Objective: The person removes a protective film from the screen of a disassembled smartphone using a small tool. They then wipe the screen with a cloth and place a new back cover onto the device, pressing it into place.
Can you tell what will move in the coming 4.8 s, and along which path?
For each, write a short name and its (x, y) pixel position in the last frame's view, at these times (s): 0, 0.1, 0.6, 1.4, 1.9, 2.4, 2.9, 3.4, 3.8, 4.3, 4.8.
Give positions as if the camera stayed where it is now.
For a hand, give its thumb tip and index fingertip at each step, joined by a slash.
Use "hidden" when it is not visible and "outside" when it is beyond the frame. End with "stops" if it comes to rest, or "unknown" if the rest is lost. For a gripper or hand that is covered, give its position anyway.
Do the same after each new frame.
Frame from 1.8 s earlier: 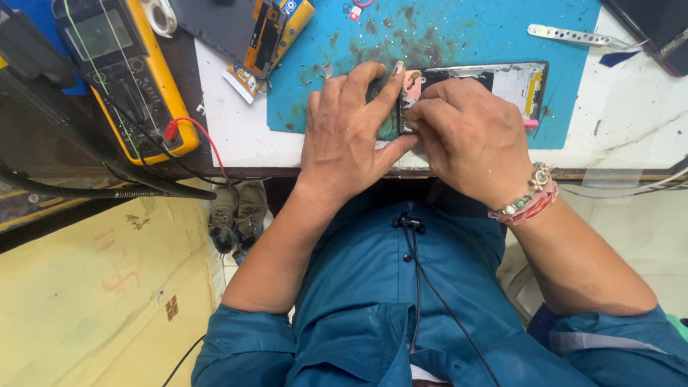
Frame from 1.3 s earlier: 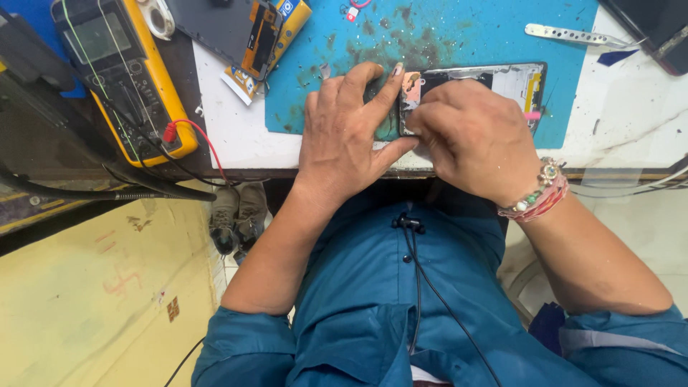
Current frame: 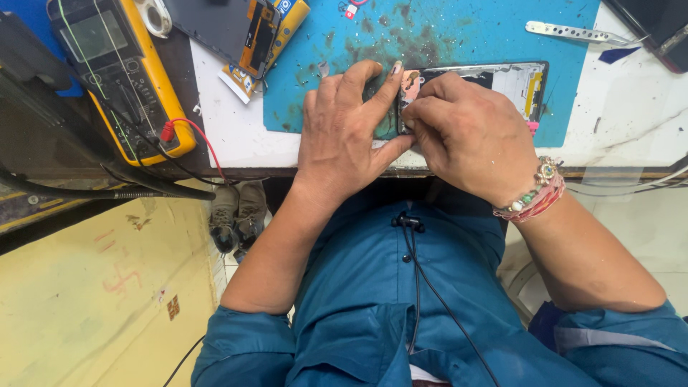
disassembled smartphone frame: (476, 95) (476, 94) (477, 95) (476, 96) (476, 96) (476, 95) (475, 98) (474, 99) (471, 99) (473, 98) (463, 104)
pink utility knife: (531, 126) (532, 125) (531, 131) (529, 133) (529, 127) (527, 134) (524, 134) (522, 139) (526, 124) (524, 108) (490, 93)
right hand: (414, 130)/(410, 118) (414, 131)/(410, 119) (413, 129)/(413, 117) (412, 128)/(412, 118) (411, 135)/(408, 127) (409, 127)/(409, 119) (409, 125)/(409, 115) (408, 125)/(409, 117) (411, 129)/(409, 123) (414, 139)/(405, 128) (463, 92)/(459, 81)

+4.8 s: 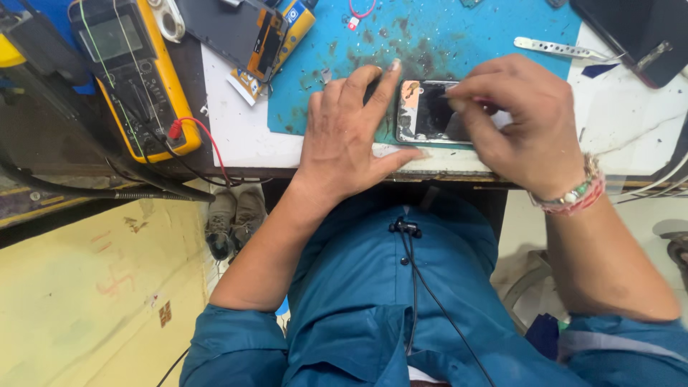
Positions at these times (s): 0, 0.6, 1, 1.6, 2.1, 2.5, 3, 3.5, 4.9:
disassembled smartphone frame: (460, 112) (479, 82) (424, 125) (422, 144) (412, 163) (359, 103) (361, 107) (360, 111) (377, 104)
pink utility knife: (486, 104) (541, 108) (533, 117) (518, 134) (505, 149) (535, 71) stops
left hand: (418, 158)/(391, 72) (504, 128)/(503, 3) (352, 65)/(451, 39) (367, 109)/(458, 98) (341, 97)/(443, 101) (269, 67)/(360, 20) (274, 67)/(361, 25) (274, 74)/(361, 32) (299, 46)/(390, 21)
right hand: (460, 101)/(457, 90) (551, 109)/(561, 106) (496, 132)/(506, 123) (409, 144)/(411, 131) (416, 167)/(398, 159) (499, 195)/(500, 184) (482, 282)/(485, 268) (475, 278)/(469, 252) outside/(581, 32)

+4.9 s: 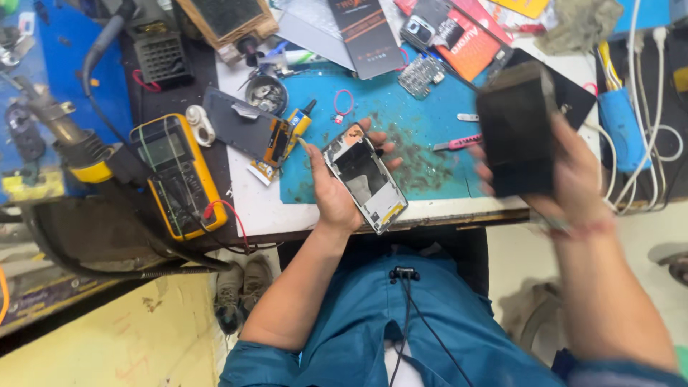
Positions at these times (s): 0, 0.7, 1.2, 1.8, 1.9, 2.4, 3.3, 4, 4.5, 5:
disassembled smartphone frame: (364, 178) (363, 176) (364, 177) (387, 165) (384, 166) (364, 162) (361, 157) (361, 157) (327, 158) (345, 159)
black smartphone with working screen: (518, 131) (305, 28) (319, 27) stops
left hand: (303, 146)/(365, 123) (304, 146)/(366, 121) (320, 148)/(372, 125) (351, 147)/(398, 112) (345, 148)/(395, 110) (306, 143)/(366, 103) (307, 142)/(361, 104) (309, 149)/(358, 106) (261, 165)/(298, 107) (265, 136)/(333, 96)
right hand: (561, 117)/(496, 116) (322, 13)/(323, 18) (354, 182)/(360, 123) (378, 161)/(387, 128) (377, 168)/(386, 138) (384, 216)/(380, 195) (390, 217)/(378, 204) (378, 223)/(376, 202) (381, 238)/(370, 208) (476, 122)/(473, 111)

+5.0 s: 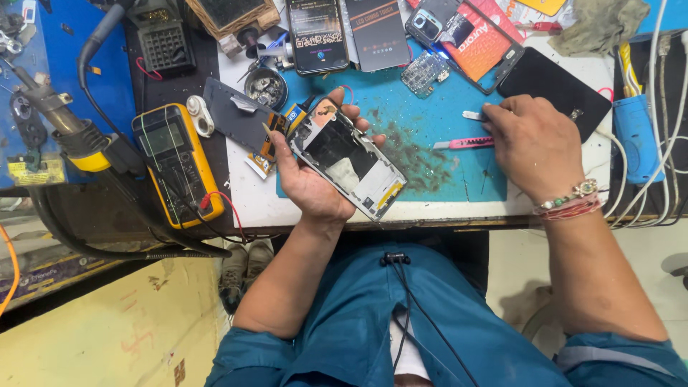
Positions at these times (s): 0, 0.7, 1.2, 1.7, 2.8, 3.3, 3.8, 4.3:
metal tweezers: (479, 116) (457, 180) (419, 211) (422, 202) (413, 208) stops
left hand: (267, 131)/(339, 93) (288, 161)/(330, 109) (293, 167)/(337, 119) stops
right hand: (489, 128)/(486, 116) (433, 182)/(435, 169) (403, 210)/(401, 204) (402, 200)/(403, 196) (395, 208)/(398, 206) stops

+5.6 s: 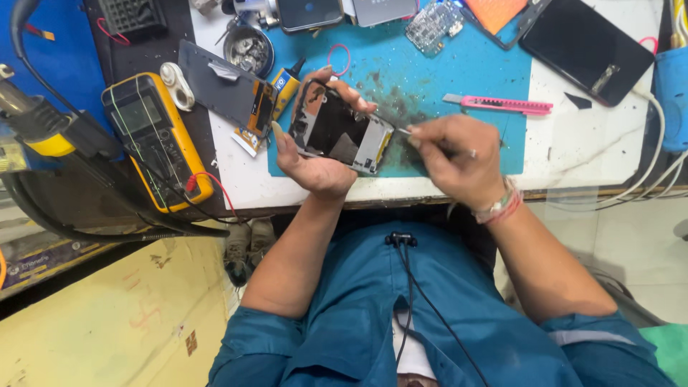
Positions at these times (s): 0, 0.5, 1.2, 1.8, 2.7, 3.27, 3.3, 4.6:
disassembled smartphone frame: (341, 129) (338, 130) (338, 136) (338, 135) (319, 144) (321, 159) (318, 160) (344, 151)
metal tweezers: (435, 141) (436, 148) (436, 150) (452, 108) (440, 114) stops
small beige wiping cloth: hidden hidden hidden hidden (372, 180) (374, 183) (385, 159) (387, 176)
left hand: (275, 134)/(327, 84) (270, 125)/(324, 79) (269, 132)/(321, 85) (254, 140)/(316, 69) (225, 141)/(291, 92) (231, 154)/(297, 100) (234, 157)/(296, 102) (271, 130)/(348, 97)
right hand: (415, 150)/(412, 147) (411, 141)/(415, 137) (413, 143)/(418, 139) (452, 101)/(479, 87) (386, 170)/(389, 171) (388, 178)/(389, 179) (389, 179)/(390, 180) (399, 183)/(405, 177)

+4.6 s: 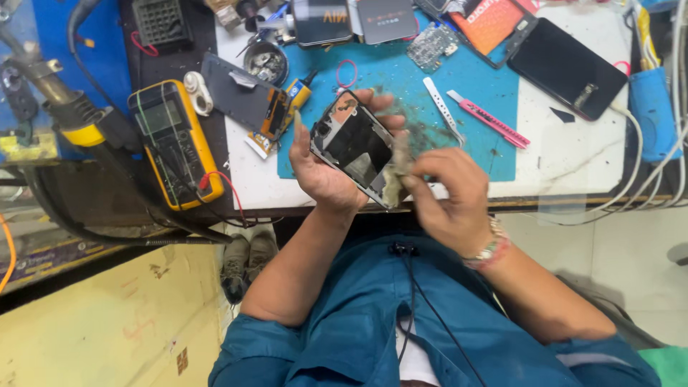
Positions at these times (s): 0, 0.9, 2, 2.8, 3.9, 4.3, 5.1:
disassembled smartphone frame: (358, 148) (357, 145) (341, 146) (371, 186) (370, 158) (341, 150) (351, 160)
small beige wiping cloth: (397, 172) (359, 183) (372, 203) (356, 128) (351, 160) (403, 168) hidden
left hand: (294, 125)/(364, 100) (294, 113)/(354, 102) (272, 113)/(331, 84) (324, 144)/(369, 115) (319, 125)/(394, 102) (258, 121)/(332, 83) (377, 161)/(360, 114)
right hand: (407, 179)/(413, 172) (379, 193)/(368, 185) (392, 196)/(381, 181) (377, 134)/(379, 123) (369, 181)/(363, 171) (427, 184)/(421, 171) (380, 25)/outside

